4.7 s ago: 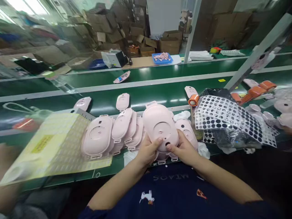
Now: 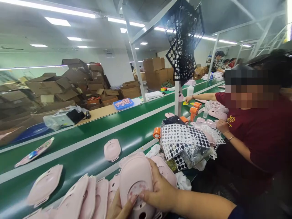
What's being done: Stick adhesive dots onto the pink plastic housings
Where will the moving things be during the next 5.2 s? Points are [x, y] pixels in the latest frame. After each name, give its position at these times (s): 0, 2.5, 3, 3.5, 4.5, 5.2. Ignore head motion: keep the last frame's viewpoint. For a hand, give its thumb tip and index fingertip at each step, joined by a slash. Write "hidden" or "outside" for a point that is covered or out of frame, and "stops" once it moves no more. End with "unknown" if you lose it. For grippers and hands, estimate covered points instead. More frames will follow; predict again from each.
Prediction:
pink plastic housing: [46, 184] [116, 130] [114, 141] [110, 159] [154, 166] [180, 152]
sheet of black adhesive dots: [182, 139] [182, 139] [182, 139] [182, 139] [180, 135] [180, 130]
left hand: [134, 187]/[132, 178] [117, 122]/[115, 123] unknown
right hand: [138, 199]/[145, 156] [173, 199]/[166, 194] [169, 195]/[163, 196] [180, 186]/[174, 188] [189, 149]/[185, 140] [186, 149]/[185, 150]

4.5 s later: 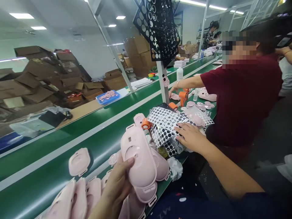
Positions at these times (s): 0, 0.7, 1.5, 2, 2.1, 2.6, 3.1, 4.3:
pink plastic housing: [138, 161] [163, 143] [167, 147] [155, 142] [149, 149] [134, 160] [129, 165] [129, 176]
black adhesive dot: hidden hidden hidden hidden hidden [135, 157] [125, 165] [128, 169]
sheet of black adhesive dots: [167, 123] [166, 118] [169, 118] [171, 124] stops
left hand: [138, 156]/[133, 144] [162, 150]/[159, 133] [166, 148]/[167, 136] [154, 141]/[152, 129] [148, 146]/[145, 133] [137, 170]/[130, 157] [130, 178]/[121, 162] [130, 186]/[123, 164]
right hand: [177, 135]/[174, 127] [175, 135]/[174, 136] [177, 136]/[174, 134] [181, 129]/[182, 130] [179, 129]/[180, 130] [134, 158]/[146, 151] [123, 167]/[142, 155] [122, 172]/[127, 151]

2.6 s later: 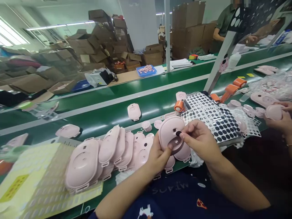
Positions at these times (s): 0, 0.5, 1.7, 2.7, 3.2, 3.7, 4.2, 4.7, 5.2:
pink plastic housing: [172, 135] [168, 136] [165, 145] [119, 150] [137, 150] [134, 148] [138, 148] [142, 149] [145, 149]
small pink round cap: [158, 124] [158, 124] [158, 124] [158, 124] [158, 124] [156, 123] [157, 123] [141, 148] [144, 149]
black adhesive dot: [178, 133] [172, 136] [168, 140] [113, 137] [133, 136] [126, 135] [132, 135] [138, 135] [143, 135]
left hand: [174, 144]/[167, 131] [166, 148]/[162, 131] [166, 154]/[159, 134] [113, 151]/[113, 139] [135, 148]/[131, 135] [127, 148]/[127, 136] [127, 152]/[128, 137] [129, 151]/[134, 137] [137, 150]/[138, 138]
right hand: [179, 134]/[189, 132] [173, 137]/[187, 134] [167, 141]/[168, 125] [176, 142]/[173, 142] [222, 124]/[219, 122] [158, 131]/[157, 129] [157, 127]/[159, 127] [148, 149]/[141, 153] [147, 158]/[141, 153]

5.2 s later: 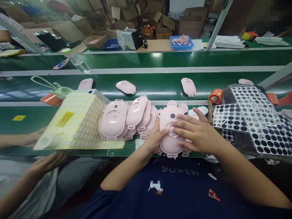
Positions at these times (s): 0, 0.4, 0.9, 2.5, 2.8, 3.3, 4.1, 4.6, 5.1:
pink plastic housing: [188, 86] [188, 86] [188, 86] [204, 86] [201, 68] [163, 113] [161, 124] [168, 120] [174, 127]
small pink round cap: [172, 130] [174, 132] [176, 135] hidden [171, 132] hidden hidden hidden hidden
small pink round cap: hidden hidden hidden hidden [191, 106] [183, 108] [181, 109] [171, 122] [177, 129]
black adhesive dot: [172, 116] [176, 118] hidden hidden [175, 122] hidden hidden hidden hidden
left hand: [170, 128]/[167, 116] [167, 121]/[172, 116] [176, 136]/[173, 118] [208, 86]/[203, 85] [198, 70]/[195, 69] [163, 116]/[158, 103] [161, 128]/[157, 114] [167, 128]/[164, 112] [172, 134]/[170, 118]
right hand: [178, 140]/[172, 132] [182, 133]/[176, 133] [187, 141]/[175, 139] [217, 153]/[214, 153] [197, 129]/[193, 128] [178, 114]/[181, 112] [181, 108]/[183, 108] [174, 128]/[171, 121] [177, 134]/[178, 130]

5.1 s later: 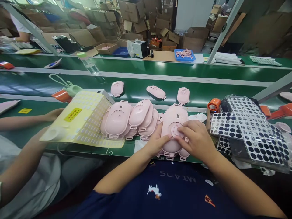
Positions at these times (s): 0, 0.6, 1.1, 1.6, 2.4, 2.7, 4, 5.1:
pink plastic housing: [174, 128] [178, 133] [178, 135] [172, 126] [158, 130] [164, 133] [180, 136] [182, 135]
small pink round cap: [177, 130] [182, 133] [180, 134] [176, 127] [172, 133] [180, 137] [187, 140] [191, 143]
black adhesive dot: hidden hidden hidden hidden hidden hidden [192, 141] [192, 133]
sheet of black adhesive dots: [255, 129] [255, 129] [255, 129] [255, 129] [250, 131] [251, 133] [256, 133] [256, 133]
left hand: [172, 134]/[170, 121] [180, 139]/[176, 124] [181, 140]/[178, 126] [175, 131]/[170, 119] [174, 130]/[164, 117] [179, 134]/[171, 124] [186, 139]/[181, 125] [187, 141]/[184, 125]
right hand: [177, 135]/[177, 132] [183, 135]/[181, 132] [185, 136]/[181, 135] [195, 144]/[189, 144] [265, 138]/[256, 138] [264, 139]/[257, 138] [203, 142]/[200, 141] [203, 132]/[200, 133]

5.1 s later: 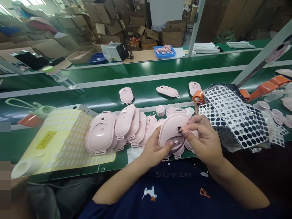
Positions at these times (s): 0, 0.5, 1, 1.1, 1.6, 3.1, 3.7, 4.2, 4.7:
pink plastic housing: [173, 133] [174, 132] [174, 131] [175, 131] [175, 134] [157, 137] [157, 137] hidden hidden
pink plastic housing: hidden hidden hidden hidden hidden [146, 92] [158, 103] [179, 124] [183, 129]
black adhesive dot: [181, 130] [180, 128] [179, 127] [179, 128] [179, 130] [158, 129] [158, 129] hidden hidden
sheet of black adhesive dots: [237, 117] [237, 117] [237, 117] [237, 117] [237, 117] [237, 117] [233, 118] [231, 120] [233, 121]
left hand: [172, 141]/[169, 125] [173, 140]/[170, 125] [173, 141]/[169, 124] [172, 141]/[168, 125] [174, 143]/[170, 127] [158, 83]/[154, 83] unknown
right hand: [184, 129]/[181, 131] [184, 130]/[181, 130] [182, 129]/[181, 130] [182, 129]/[181, 130] [183, 128]/[187, 107] unknown

